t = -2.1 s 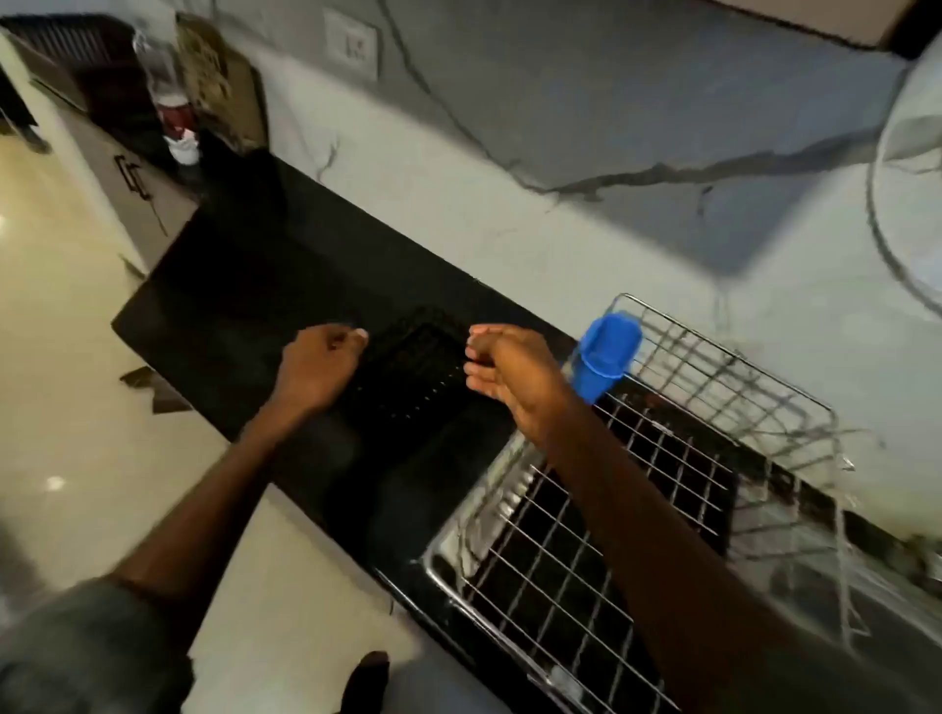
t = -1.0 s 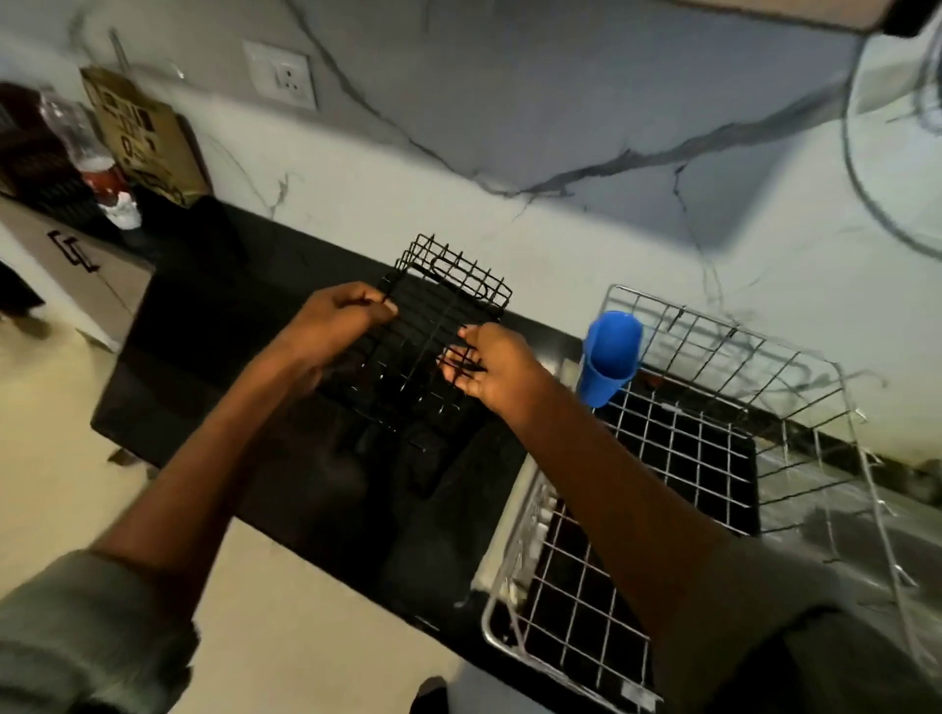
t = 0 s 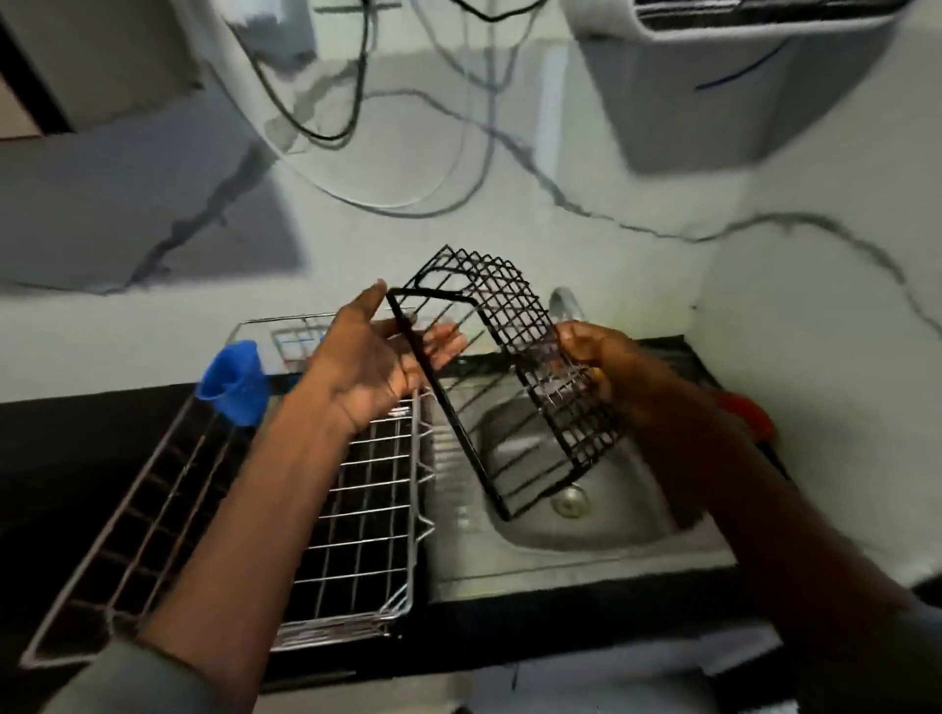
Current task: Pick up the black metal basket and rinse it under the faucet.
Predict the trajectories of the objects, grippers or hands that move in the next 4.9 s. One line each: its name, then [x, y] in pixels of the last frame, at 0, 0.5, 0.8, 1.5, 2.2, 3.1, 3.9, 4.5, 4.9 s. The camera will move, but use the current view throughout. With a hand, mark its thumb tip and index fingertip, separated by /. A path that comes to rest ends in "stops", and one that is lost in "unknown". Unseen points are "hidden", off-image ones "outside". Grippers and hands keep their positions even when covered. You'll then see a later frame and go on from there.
black wire basket: [503, 380] [592, 413] [589, 422] [613, 409] [615, 407] [601, 390] [584, 397] [551, 388] [580, 390]
left hand: [391, 283]/[420, 318] [541, 360]/[562, 365] [543, 385]/[563, 387] [596, 393]/[608, 397] [562, 345]/[550, 352] [553, 395]/[557, 406] [541, 378]/[544, 362] [511, 400]/[500, 373] [534, 386]/[527, 366]
right hand: [563, 334]/[552, 335] [626, 391]/[613, 391] [611, 388]/[603, 388] [599, 383]/[597, 399] [607, 377]/[607, 373] [591, 348]/[599, 364] [578, 365]/[579, 359] [586, 342]/[578, 355] [606, 348]/[605, 360]

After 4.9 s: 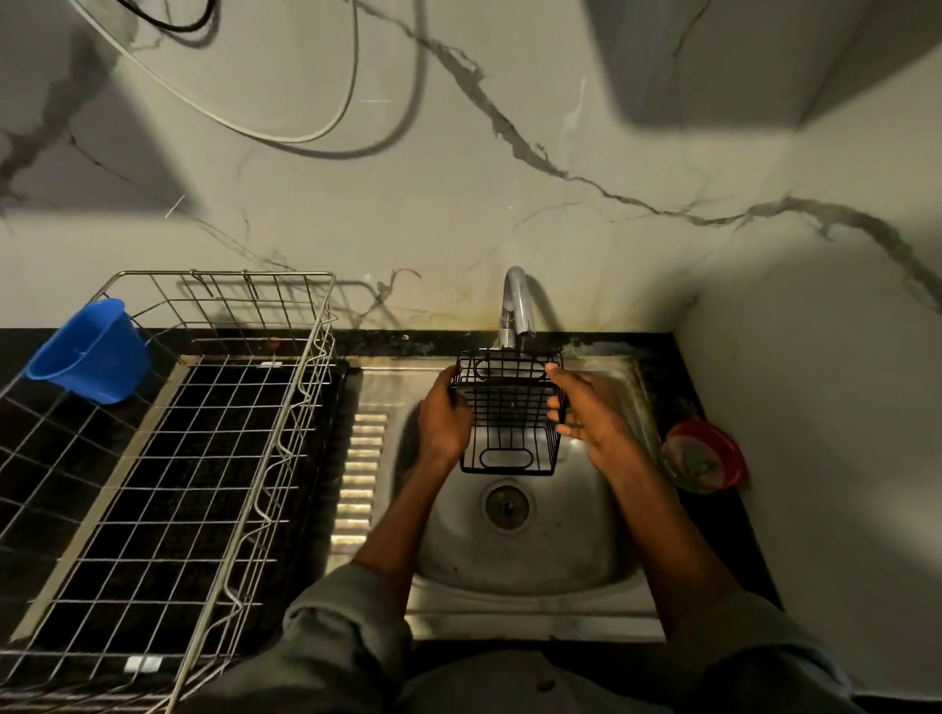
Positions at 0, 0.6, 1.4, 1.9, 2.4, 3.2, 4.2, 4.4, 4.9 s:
black wire basket: [508, 411] [546, 397] [495, 416] [509, 427] [538, 426] [489, 420] [560, 410] [554, 418] [582, 389]
left hand: [458, 395]/[455, 367] [501, 399]/[506, 362] [495, 451]/[468, 393] [471, 446]/[461, 430] [470, 407]/[469, 413] [415, 413]/[433, 421] [490, 399]/[494, 400] [467, 390]/[492, 400] [499, 407]/[524, 404]
right hand: [545, 364]/[546, 377] [597, 362]/[587, 377] [530, 364]/[540, 367] [543, 385]/[527, 377] [593, 379]/[583, 382] [534, 365]/[523, 347] [632, 374]/[622, 392] [627, 382]/[628, 382] [629, 413]/[658, 330]

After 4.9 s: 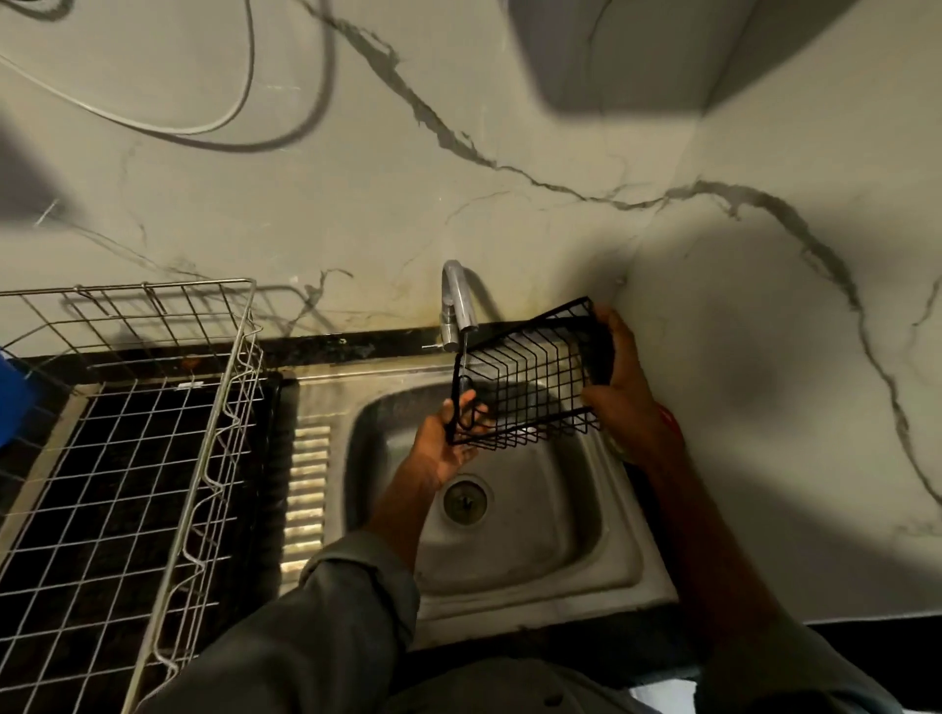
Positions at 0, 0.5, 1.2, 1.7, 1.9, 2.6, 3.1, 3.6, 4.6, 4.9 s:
black wire basket: [530, 378] [519, 399] [394, 428] [397, 409] [392, 402] [452, 402] [498, 381] [469, 417] [484, 427] [488, 433]
left hand: [449, 404]/[474, 399] [438, 380]/[461, 382] [325, 447]/[316, 428] [312, 433]/[331, 437] [313, 430]/[326, 444] [372, 407]/[393, 409] [443, 363]/[457, 378] [414, 443]/[424, 443] [398, 327]/[431, 343] [431, 311]/[456, 324]
right hand: [576, 399]/[597, 315] [578, 401]/[614, 351] [473, 358]/[458, 360] [462, 345]/[455, 336] [466, 339]/[459, 335] [511, 346]/[510, 345] [542, 359]/[543, 361] [502, 355]/[501, 396] [493, 403]/[510, 410] [497, 407]/[512, 409]

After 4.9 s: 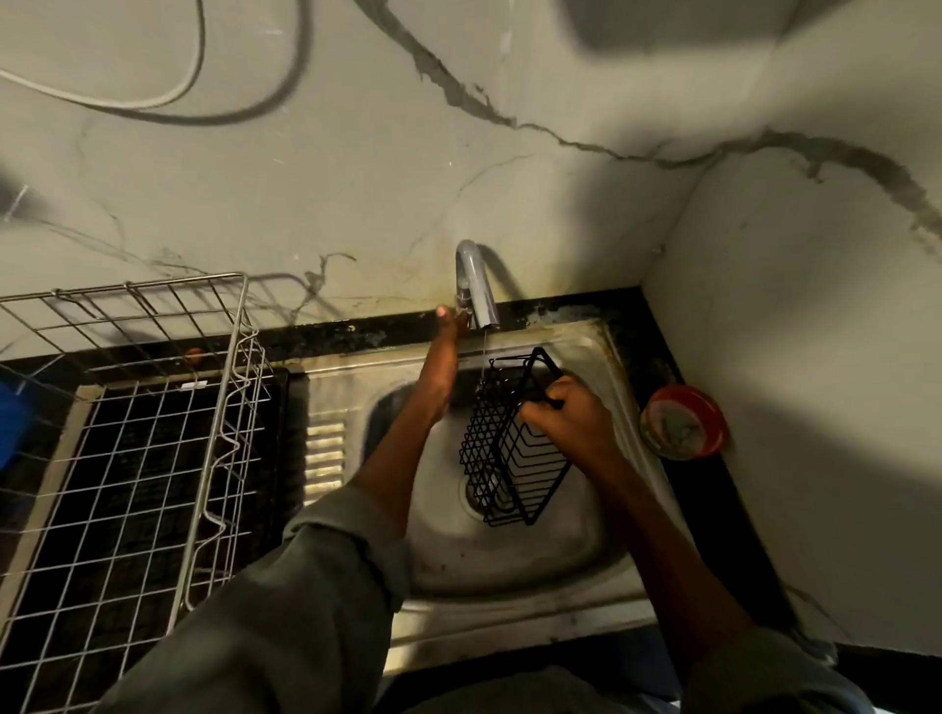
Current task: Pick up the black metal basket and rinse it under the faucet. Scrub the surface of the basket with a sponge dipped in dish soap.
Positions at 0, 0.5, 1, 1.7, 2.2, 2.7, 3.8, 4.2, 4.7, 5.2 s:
black wire basket: [514, 439] [523, 453] [514, 449] [531, 455] [558, 467] [553, 478] [536, 492] [536, 467] stops
green sponge: [677, 428] [677, 428] [677, 428] [677, 428] [669, 427] [660, 412] [531, 419] [530, 400] [560, 398] [546, 391]
left hand: [446, 303]/[474, 312] [428, 428]/[463, 447] [420, 411]/[449, 420] [442, 376]/[474, 387] [504, 379]/[538, 405] [502, 398]/[545, 424] [466, 397]/[539, 408] [466, 392]/[537, 397] [462, 395]/[534, 403] [491, 406]/[550, 415]
right hand: [523, 410]/[540, 412] [614, 418]/[609, 417] [627, 438]/[598, 430] [643, 452]/[632, 443] [663, 440]/[679, 415] [657, 415]/[667, 398] [537, 420]/[521, 403] [534, 404]/[528, 384] [567, 414]/[560, 388] [550, 399]/[539, 374]

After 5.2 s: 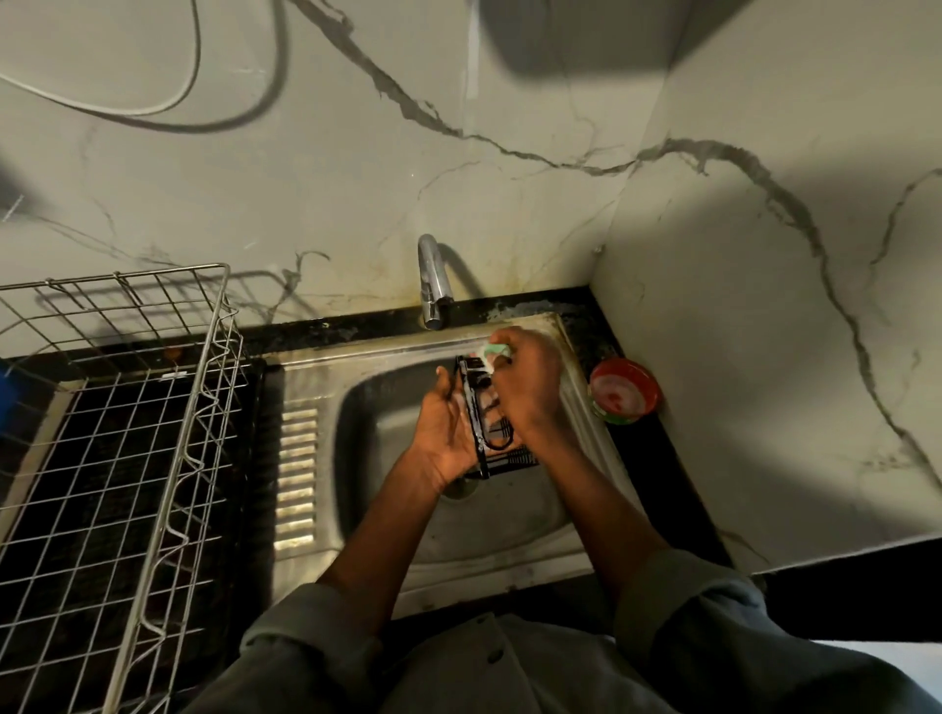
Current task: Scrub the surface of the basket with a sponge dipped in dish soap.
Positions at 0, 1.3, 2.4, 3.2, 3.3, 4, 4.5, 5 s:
black wire basket: [493, 420] [498, 409] [487, 408] [481, 403] [472, 409] [480, 425] [456, 400] [455, 405]
green sponge: [495, 355] [513, 360] [500, 358] [501, 344] [458, 366] [451, 365] [459, 351] [449, 357]
left hand: [447, 371]/[500, 377] [456, 362]/[512, 368] [449, 355]/[502, 364] [444, 359]/[496, 364] [440, 359]/[487, 362] [423, 354]/[488, 361] [419, 350]/[475, 352] [431, 349]/[459, 346]
right hand: [497, 360]/[487, 338] [521, 367]/[506, 345] [490, 358]/[496, 360] [497, 354]/[493, 334] [474, 367]/[461, 349] [460, 373]/[454, 370] [465, 348]/[462, 336] [459, 367]/[452, 349]

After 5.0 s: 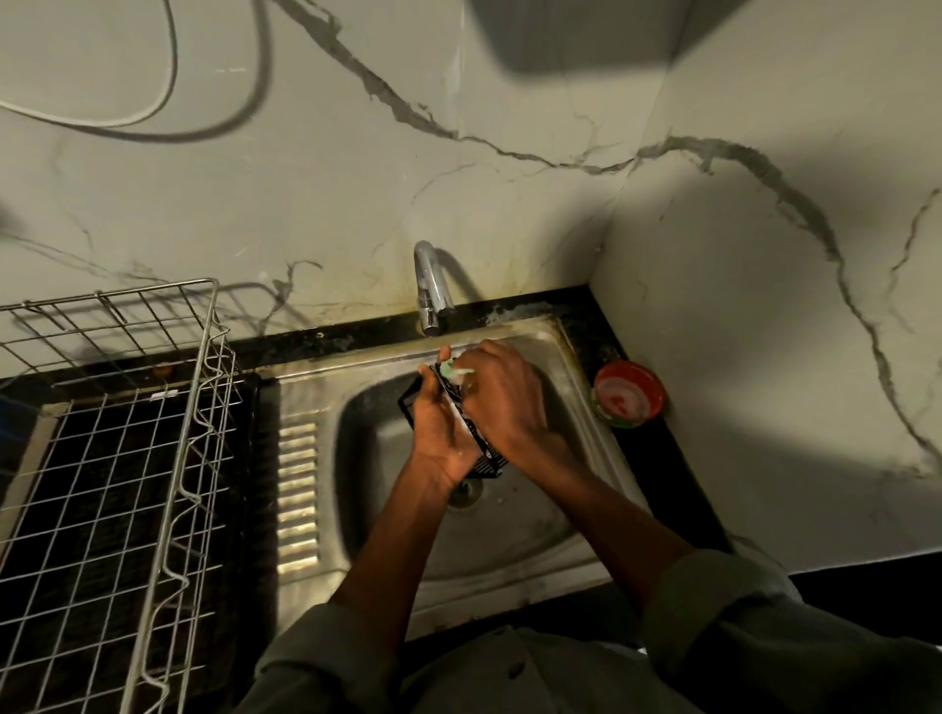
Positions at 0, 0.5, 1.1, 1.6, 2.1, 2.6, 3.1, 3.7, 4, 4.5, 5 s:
black wire basket: [459, 420] [479, 432] [479, 424] [467, 421] [461, 419] [470, 432] [446, 411] [471, 419] [455, 427] [442, 423] [429, 408]
green sponge: [453, 372] [445, 369] [477, 359] [473, 377] [481, 384] [440, 361] [443, 398] [496, 379] [479, 395] [441, 424] [445, 422]
left hand: [433, 363]/[461, 357] [436, 369]/[488, 369] [423, 368]/[486, 375] [410, 364]/[477, 372] [400, 364]/[467, 371] [421, 366]/[486, 365] [372, 361]/[444, 361] [417, 367]/[481, 365] [396, 376]/[453, 369] [394, 367]/[441, 361] [372, 377]/[424, 354]
right hand: [464, 382]/[455, 363] [443, 375]/[448, 368] [471, 361]/[466, 343] [465, 386]/[461, 370] [499, 398]/[489, 386] [433, 365]/[435, 350] [459, 407]/[446, 393] [499, 378]/[484, 376] [490, 410]/[484, 393] [463, 431]/[457, 431] [461, 433]/[454, 420]

